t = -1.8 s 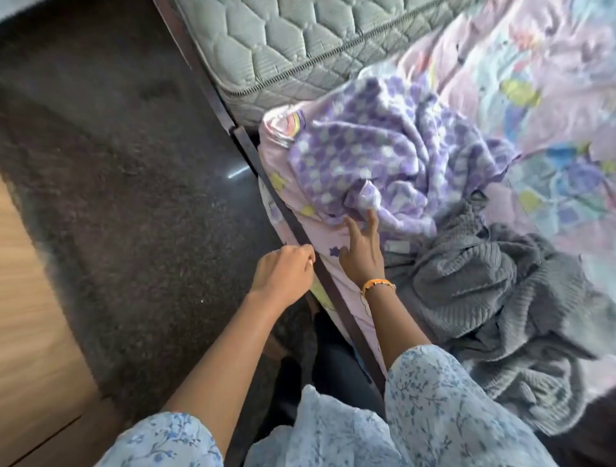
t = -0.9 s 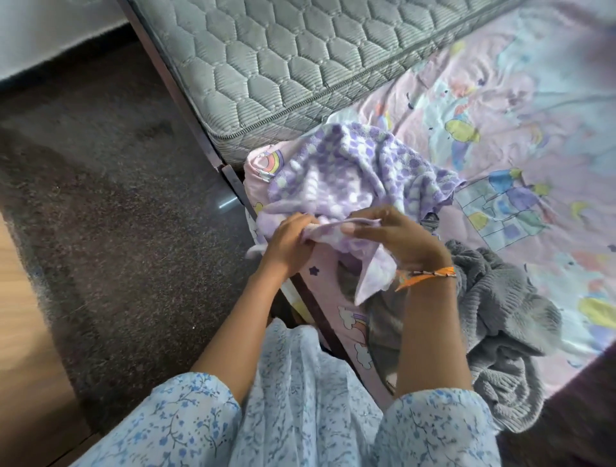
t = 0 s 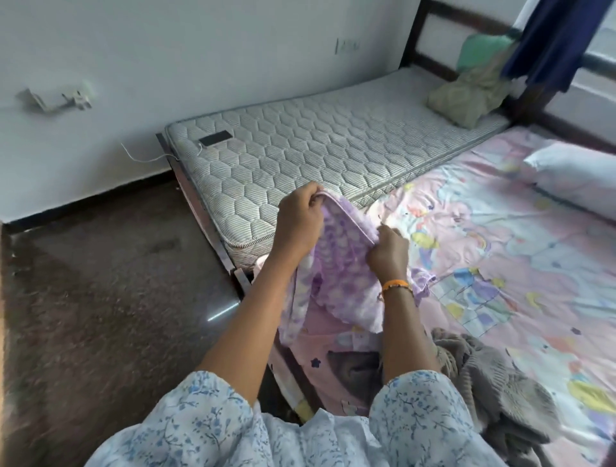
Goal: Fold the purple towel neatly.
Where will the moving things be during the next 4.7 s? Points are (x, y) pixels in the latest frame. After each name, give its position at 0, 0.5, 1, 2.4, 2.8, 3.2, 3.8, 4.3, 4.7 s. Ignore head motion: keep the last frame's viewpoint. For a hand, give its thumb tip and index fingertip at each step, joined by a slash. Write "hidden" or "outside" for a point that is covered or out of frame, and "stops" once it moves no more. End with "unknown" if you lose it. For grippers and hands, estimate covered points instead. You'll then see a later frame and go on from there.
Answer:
purple polka-dot towel: (337, 265) (363, 278) (354, 283) (335, 278) (331, 271) (345, 283) (347, 276) (328, 281) (314, 285)
left hand: (318, 194)/(322, 205) (363, 230)/(365, 223) (374, 240)/(373, 203) (345, 234)/(351, 192) (317, 188)/(313, 156) (338, 216)/(333, 220) (334, 205)/(339, 214) (334, 218)/(341, 224) (352, 220)/(350, 203)
right hand: (375, 249)/(373, 239) (388, 232)/(384, 218) (373, 215)/(376, 219) (347, 228)/(350, 232) (381, 260)/(385, 272) (366, 242)/(371, 243) (359, 240)/(362, 231) (347, 226)/(355, 222) (378, 219)/(374, 215)

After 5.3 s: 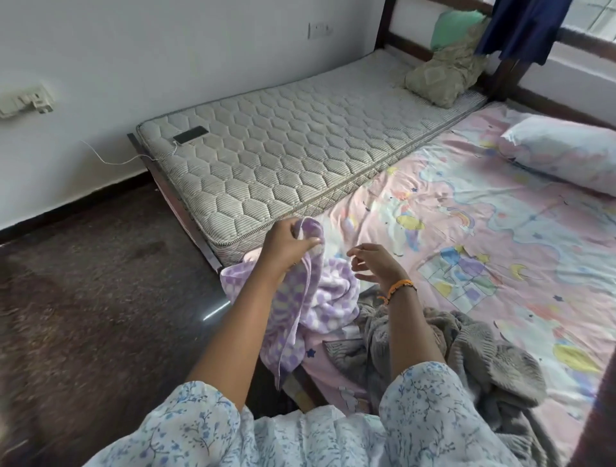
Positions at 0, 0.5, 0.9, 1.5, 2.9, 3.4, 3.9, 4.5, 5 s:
purple polka-dot towel: (303, 294) (308, 267) (304, 277) (311, 272) (286, 272) (286, 277) (292, 264) (303, 262) (301, 272)
left hand: (320, 238)/(314, 231) (318, 282)/(328, 281) (326, 286)/(330, 280) (317, 282)/(323, 268) (294, 192)/(297, 173) (292, 195)/(282, 167) (324, 166)/(306, 150) (303, 157)/(315, 153) (291, 174)/(317, 167)
right hand: (353, 253)/(348, 258) (356, 299)/(349, 300) (343, 285)/(345, 280) (334, 301)/(326, 277) (310, 180)/(302, 176) (299, 204)/(288, 183) (330, 163)/(317, 167) (327, 184)/(335, 147) (339, 172)/(360, 173)

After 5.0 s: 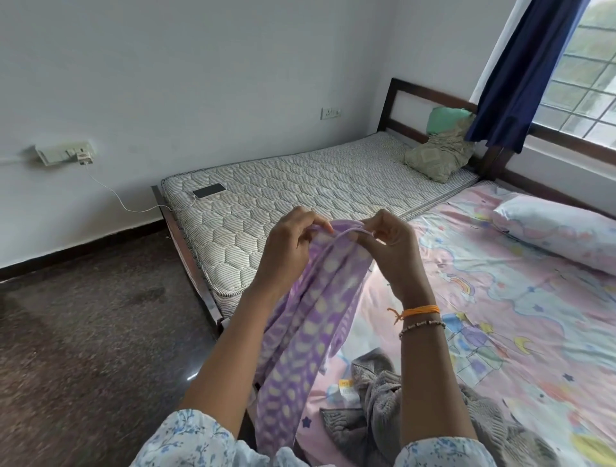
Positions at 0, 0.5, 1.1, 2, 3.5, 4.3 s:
purple polka-dot towel: (308, 323) (309, 335) (314, 321) (330, 338) (323, 337) (325, 331)
left hand: (305, 233)/(328, 228) (340, 271)/(326, 269) (300, 246)/(309, 244) (337, 280)/(336, 277) (308, 253)/(314, 254) (303, 242)/(305, 227)
right hand: (348, 234)/(366, 236) (348, 235)/(345, 232) (394, 228)/(387, 218) (407, 227)/(390, 217) (362, 224)/(357, 225) (381, 225)/(389, 218)

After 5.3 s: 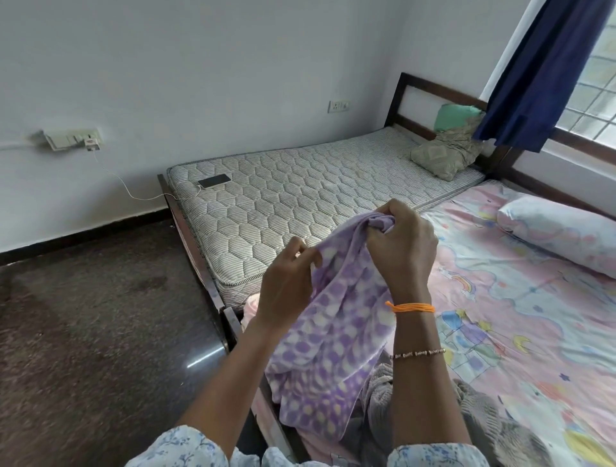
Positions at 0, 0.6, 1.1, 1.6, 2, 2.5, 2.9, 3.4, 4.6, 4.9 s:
purple polka-dot towel: (332, 332) (333, 325) (316, 332) (323, 325) (319, 328) (295, 342) (292, 352) (317, 304) (336, 155) (315, 217)
left hand: (306, 258)/(318, 261) (311, 265)/(306, 264) (320, 234)/(309, 222) (290, 289)/(294, 280) (287, 297)/(292, 292) (288, 279)/(284, 267) (284, 268)/(278, 251) (315, 278)/(308, 253) (235, 26)/(213, 3) (303, 52)/(281, 47)
right hand: (374, 221)/(375, 217) (396, 228)/(394, 224) (318, 251)/(301, 233) (376, 226)/(371, 215) (345, 219)/(360, 205) (295, 263)/(299, 263) (290, 279)/(288, 266) (366, 194)/(361, 176) (484, 50)/(489, 20) (393, 77)/(406, 54)

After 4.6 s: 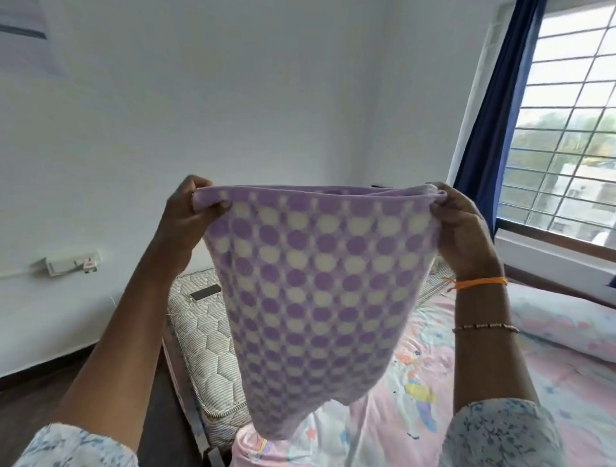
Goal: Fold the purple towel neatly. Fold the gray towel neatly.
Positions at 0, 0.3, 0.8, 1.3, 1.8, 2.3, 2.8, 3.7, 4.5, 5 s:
purple polka-dot towel: (318, 294) (305, 347) (293, 366) (292, 326) (296, 453) (294, 451) (296, 411) (314, 375) (330, 393) outside
left hand: (233, 205)/(218, 195) (285, 215)/(268, 211) (311, 278)/(290, 234) (311, 373)/(312, 363) (310, 365)/(317, 371) (255, 359)/(242, 365) (208, 369)/(225, 372) (254, 380)/(255, 377) outside outside
right hand: (421, 209)/(417, 195) (357, 227)/(365, 209) (310, 241)/(304, 232) (268, 214)/(268, 195) (304, 379)/(319, 356) (377, 379)/(368, 381) (379, 373)/(369, 375) (376, 352)/(378, 354) outside outside

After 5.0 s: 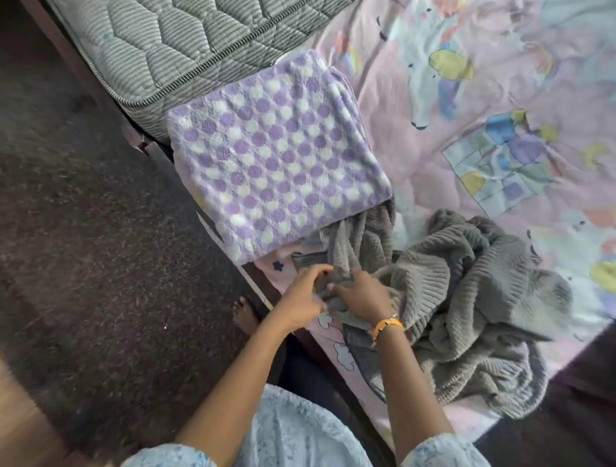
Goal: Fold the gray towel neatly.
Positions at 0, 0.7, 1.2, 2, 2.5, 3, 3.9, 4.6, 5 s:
gray ribbed towel: (452, 303) outside outside outside outside outside outside outside outside
left hand: (328, 303)/(332, 271) (324, 371)/(338, 328) outside/(187, 347) (361, 402)/(419, 382) (391, 422)/outside unknown
right hand: (331, 284)/(343, 281) (340, 428)/(334, 436) (513, 385)/(486, 383) unknown

